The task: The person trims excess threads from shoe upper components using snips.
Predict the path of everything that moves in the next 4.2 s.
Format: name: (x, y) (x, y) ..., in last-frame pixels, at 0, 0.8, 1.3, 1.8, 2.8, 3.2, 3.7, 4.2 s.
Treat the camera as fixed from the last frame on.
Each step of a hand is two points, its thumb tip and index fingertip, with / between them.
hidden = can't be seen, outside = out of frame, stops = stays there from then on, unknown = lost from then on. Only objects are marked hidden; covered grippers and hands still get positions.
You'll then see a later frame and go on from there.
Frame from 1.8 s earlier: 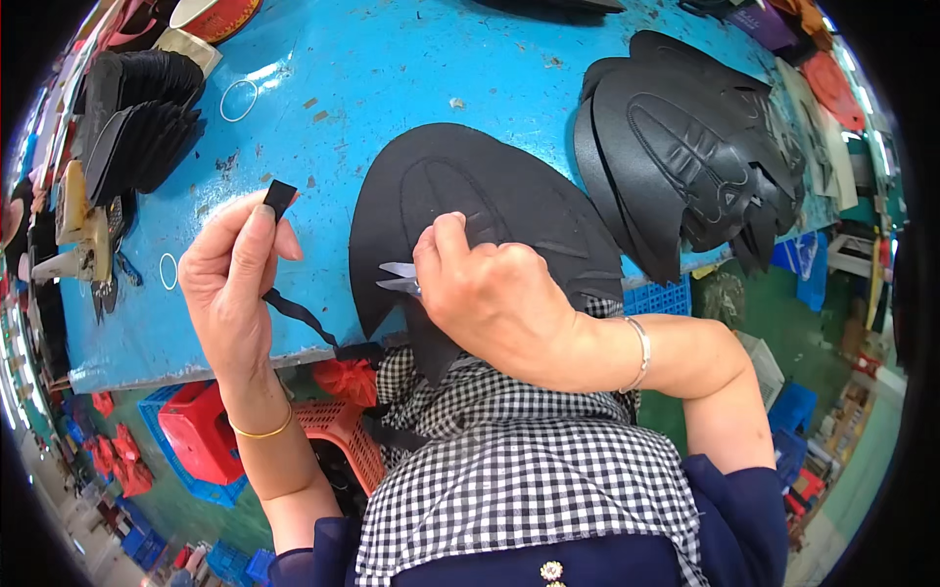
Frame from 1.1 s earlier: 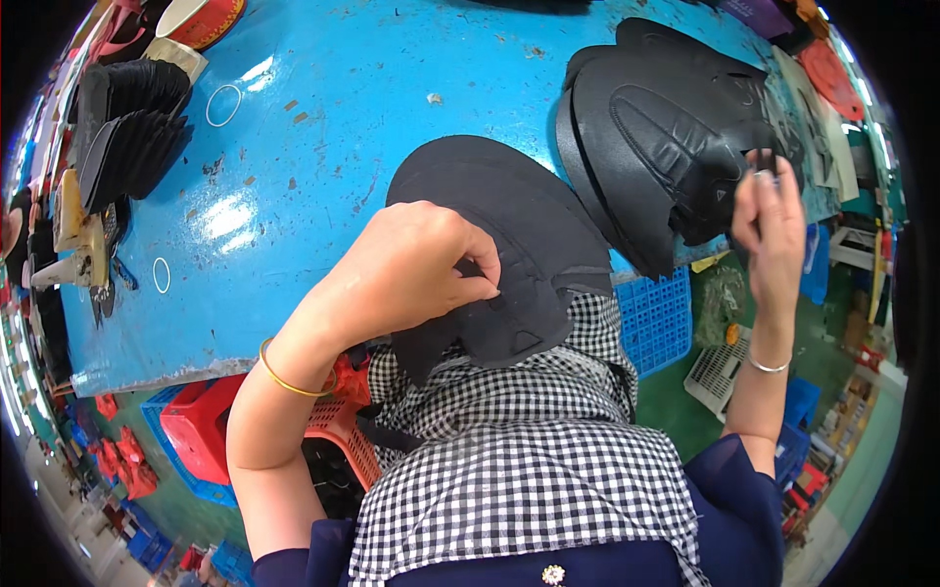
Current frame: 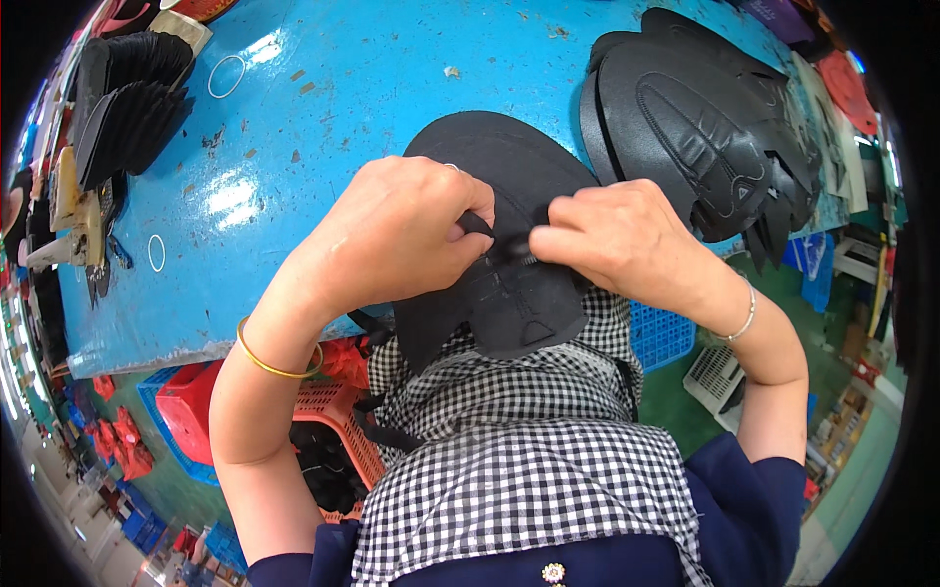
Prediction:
blue thread snips: hidden (546, 223) (452, 313) (825, 168) (567, 258) (550, 241) (481, 322) hidden
long black tape strip: (474, 225) (457, 213) (315, 259) (460, 218) (506, 219) (500, 215) (462, 154) (370, 278)
black shoe upper: (502, 235) (492, 235) (499, 229) (639, 53) stops
black shoe upper: hidden hidden hidden (520, 226) (513, 234) (512, 235) (507, 231) (703, 134)
left hand: (472, 239)/(468, 220) (464, 230)/(459, 217) (374, 125)/(393, 117) (481, 253)/(478, 240) (500, 229)/(498, 212) (494, 224)/(496, 215) (500, 167)/(492, 172) (462, 190)/(461, 184)
right hand: (567, 247)/(559, 243) (549, 238)/(564, 212) (501, 294)/(495, 266) (832, 159)/(813, 134) (574, 268)/(581, 259) (555, 260)/(579, 228) (526, 307)/(521, 277) (783, 182)/(759, 149)

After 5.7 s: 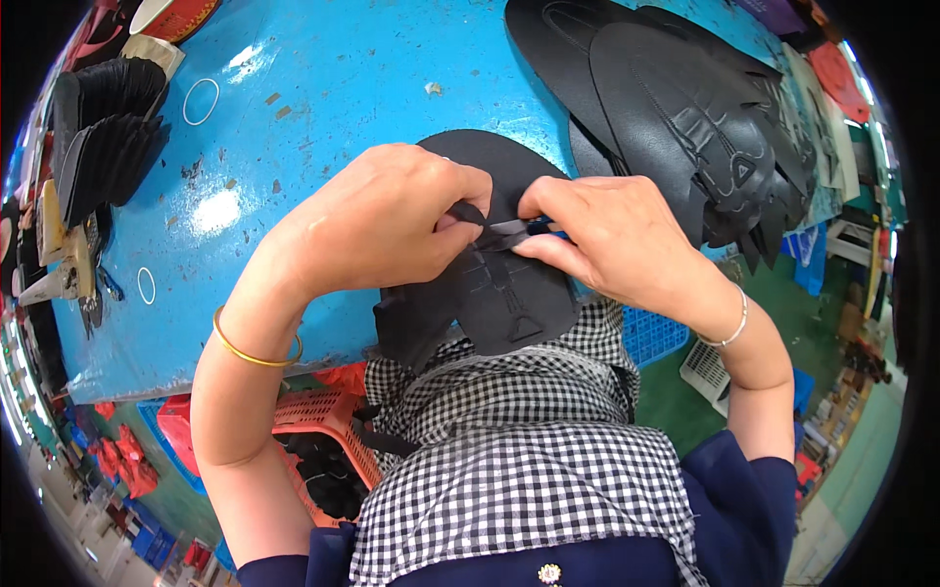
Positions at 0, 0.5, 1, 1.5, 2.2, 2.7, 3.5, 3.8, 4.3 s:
blue thread snips: (520, 230) (452, 307) (655, 179) (762, 186) (619, 204) (507, 225) (667, 178) (702, 218) (740, 45)
long black tape strip: (466, 214) (307, 265) (310, 318) (358, 333) (372, 316) (373, 316) (258, 288) (260, 228) (260, 228)
black shoe upper: (485, 247) (475, 236) (586, 171) (691, 134) (691, 134) (691, 134) (691, 134) hidden hidden
black shoe upper: hidden hidden (468, 262) (496, 238) (488, 247) (482, 248) (602, 148) (725, 150) (686, 135)
left hand: (460, 229)/(460, 214) (304, 119)/(328, 115) (381, 212)/(370, 208) (478, 262)/(480, 249) (465, 226)/(457, 208) (454, 221)/(452, 204) (208, 140)/(205, 137) (338, 116)/(339, 50) (611, 91)/(547, 2)
right hand: (531, 245)/(548, 213) (496, 304)/(495, 273) (603, 224)/(592, 193) (744, 195)/(729, 167) (547, 248)/(547, 237) (514, 241)/(534, 209) (626, 180)/(633, 197) (727, 223)/(735, 192) (742, 44)/(740, 51)

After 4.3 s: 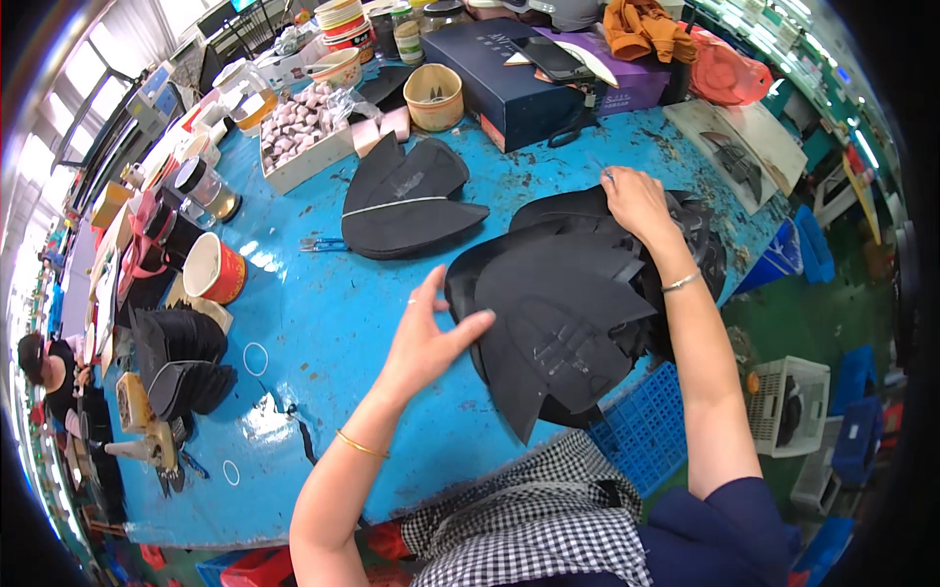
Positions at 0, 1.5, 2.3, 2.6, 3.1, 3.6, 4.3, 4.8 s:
blue thread snips: (607, 176) (522, 338) (467, 265) stops
stack of matte black shoe uppers: (546, 323) (500, 433) (479, 466) (473, 460) (436, 412) (439, 464) (333, 425) (294, 425)
left hand: (491, 322)/(442, 264) (446, 452)/(432, 380) (443, 501)/(435, 446) (437, 504)/(427, 454) (413, 494)/(369, 430) (353, 447)/(334, 391) (312, 431)/(295, 401) (256, 452)/(202, 442)
right hand: (604, 177)/(611, 180) (509, 344)/(503, 340) (607, 448)/(600, 435) (522, 528)/(512, 499) (507, 493)/(487, 450) (510, 472)/(519, 346) (472, 390)/(468, 353) (501, 202)/(514, 202)

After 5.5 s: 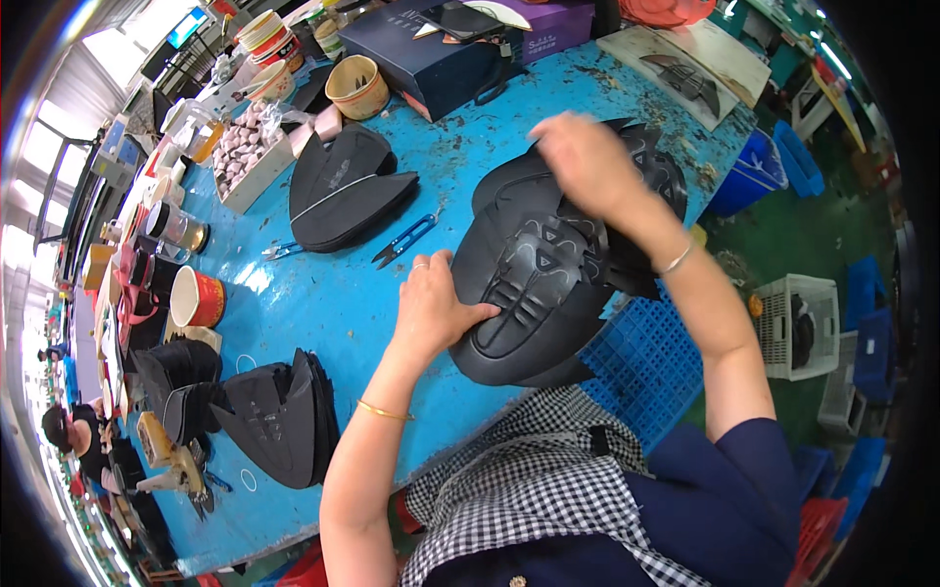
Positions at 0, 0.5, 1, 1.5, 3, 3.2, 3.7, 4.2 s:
stack of glossy black shoe uppers: (551, 264) (544, 266) (526, 297) (488, 326) (518, 387) (503, 401) (438, 408) (418, 378)
left hand: (486, 302)/(443, 247) (483, 331)/(459, 262) (414, 446)/(383, 378) (417, 486)/(403, 457) (468, 421)/(437, 357) (454, 439)/(415, 347) (401, 471)/(383, 417) (390, 441)/(316, 389)
right hand: (548, 150)/(545, 143) (591, 137)/(610, 138) (534, 208)/(551, 188) (496, 233)/(512, 214) (560, 350)/(540, 340) (547, 381)/(514, 369) (587, 408)/(504, 382) (484, 402)/(483, 256)

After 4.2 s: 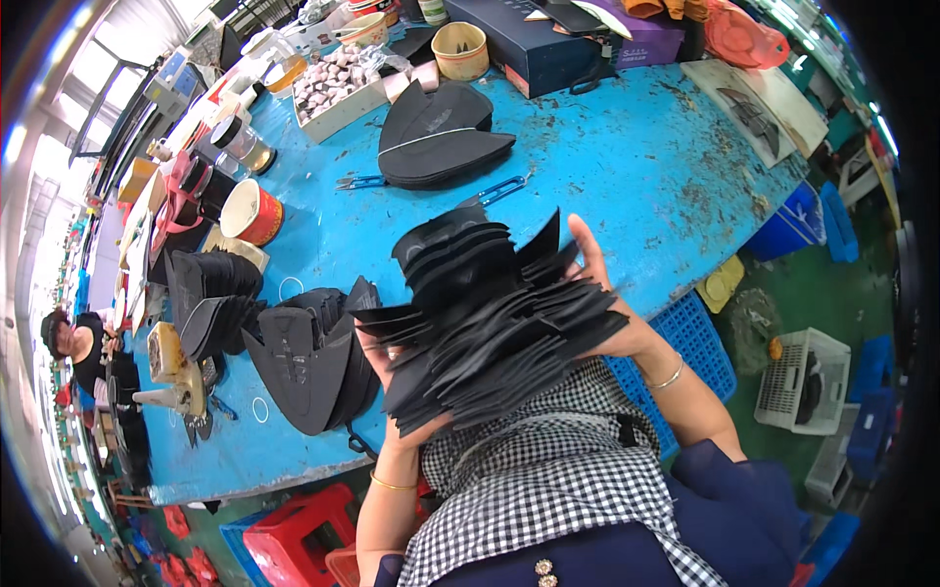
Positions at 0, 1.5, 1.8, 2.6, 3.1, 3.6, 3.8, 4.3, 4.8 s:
stack of matte black shoe uppers: (313, 357) (313, 357) (313, 357) (323, 360) (312, 363) (342, 373) (354, 393) (349, 380) (469, 307)
stack of glossy black shoe uppers: (485, 323) (506, 298) (525, 279) (505, 286) (505, 286) (505, 286) (505, 286) (505, 286) hidden
left hand: (446, 380)/(374, 317) (470, 328)/(436, 289) (483, 360)/(424, 297) (284, 357)/(294, 347) (308, 425)/(271, 381) (352, 418)/(308, 378) (352, 418)/(310, 388) (336, 394)/(312, 373) (398, 356)/(391, 315)
right hand: (553, 351)/(573, 217) (552, 321)/(557, 260) (560, 287)/(583, 254) (372, 374)/(395, 333) (381, 407)/(365, 336) (372, 377)/(384, 273) (384, 344)/(392, 315) (404, 410)/(378, 320) (545, 291)/(546, 222)

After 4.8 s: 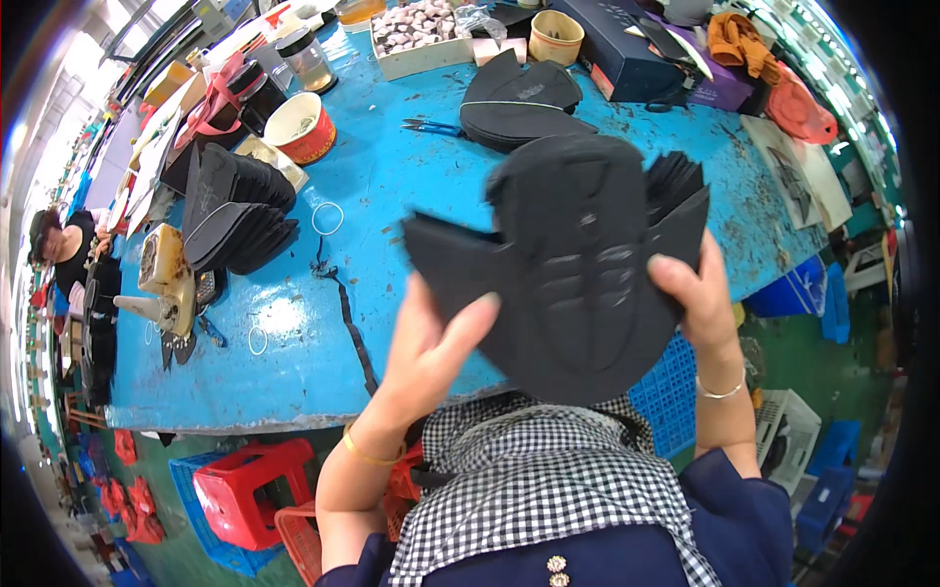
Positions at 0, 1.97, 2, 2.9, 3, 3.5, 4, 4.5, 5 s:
stack of matte black shoe uppers: (570, 264) (579, 258) (579, 258) (579, 258) (579, 258) (582, 252) (602, 258) (585, 313) (588, 305)
white rubber band: (327, 217) (359, 321) (397, 352) (552, 254) (553, 238) (563, 232) (608, 248) (643, 328) (600, 343)
left hand: (484, 298)/(471, 257) (342, 336)/(341, 331) (375, 352)/(372, 347) (550, 154)/(503, 93) (537, 149)/(510, 113) (577, 191)/(562, 211) (585, 248)/(580, 215) (567, 271)/(566, 218) (531, 342)/(499, 277)
right hand: (642, 267)/(641, 209) (577, 353)/(568, 269) (568, 378)/(555, 273) (604, 345)/(583, 348) (615, 296)/(592, 299) (627, 280)/(604, 282) (695, 305)/(660, 310) (645, 325)/(629, 333) (630, 318)/(607, 280)

